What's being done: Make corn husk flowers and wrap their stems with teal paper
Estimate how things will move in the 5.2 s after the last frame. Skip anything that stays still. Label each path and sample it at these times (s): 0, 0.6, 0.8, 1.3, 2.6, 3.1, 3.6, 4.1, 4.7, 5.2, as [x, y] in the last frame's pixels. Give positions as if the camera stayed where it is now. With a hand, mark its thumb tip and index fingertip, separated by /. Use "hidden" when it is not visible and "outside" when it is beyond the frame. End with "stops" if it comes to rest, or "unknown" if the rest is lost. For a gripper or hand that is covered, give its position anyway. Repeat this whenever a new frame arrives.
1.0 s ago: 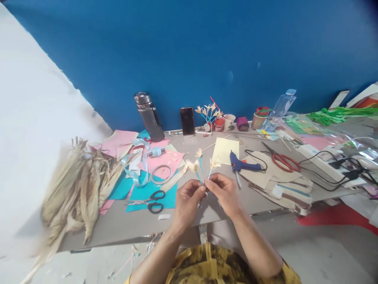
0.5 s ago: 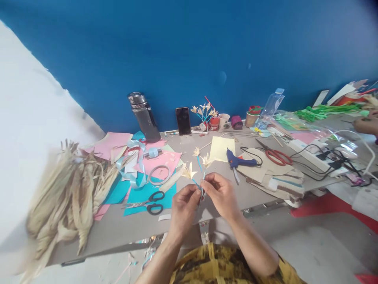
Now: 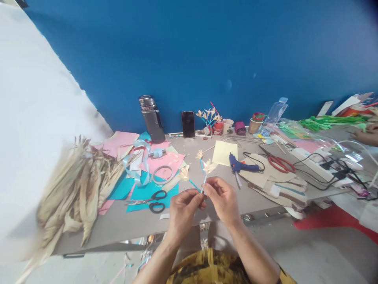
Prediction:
corn husk flower sprig with teal and pale blue stems: [200, 181] [195, 175] [194, 175] [198, 172] [199, 174] [198, 175] [196, 173] [196, 171] [203, 175] [203, 175]
left hand: [203, 193]/[203, 198] [200, 187]/[199, 194] [199, 186]/[200, 193] [202, 183]/[204, 192] [201, 183]/[204, 187] [201, 184]/[202, 184] [201, 183]/[199, 182] [202, 180]/[200, 179] [210, 186]/[205, 183] [210, 187]/[205, 184]
right hand: [205, 184]/[205, 186] [203, 188]/[202, 191] [201, 189]/[201, 190] [203, 184]/[206, 188] [202, 187]/[203, 189] [202, 188]/[202, 191] [203, 187]/[204, 185] [207, 186]/[202, 188] [208, 193]/[206, 197] [210, 191]/[203, 197]

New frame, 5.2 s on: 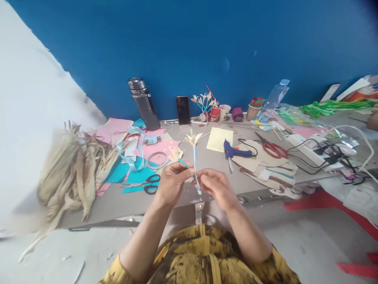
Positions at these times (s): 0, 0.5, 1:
right hand: [198, 175]/[192, 181] [193, 179]/[197, 186] [207, 170]/[192, 183]

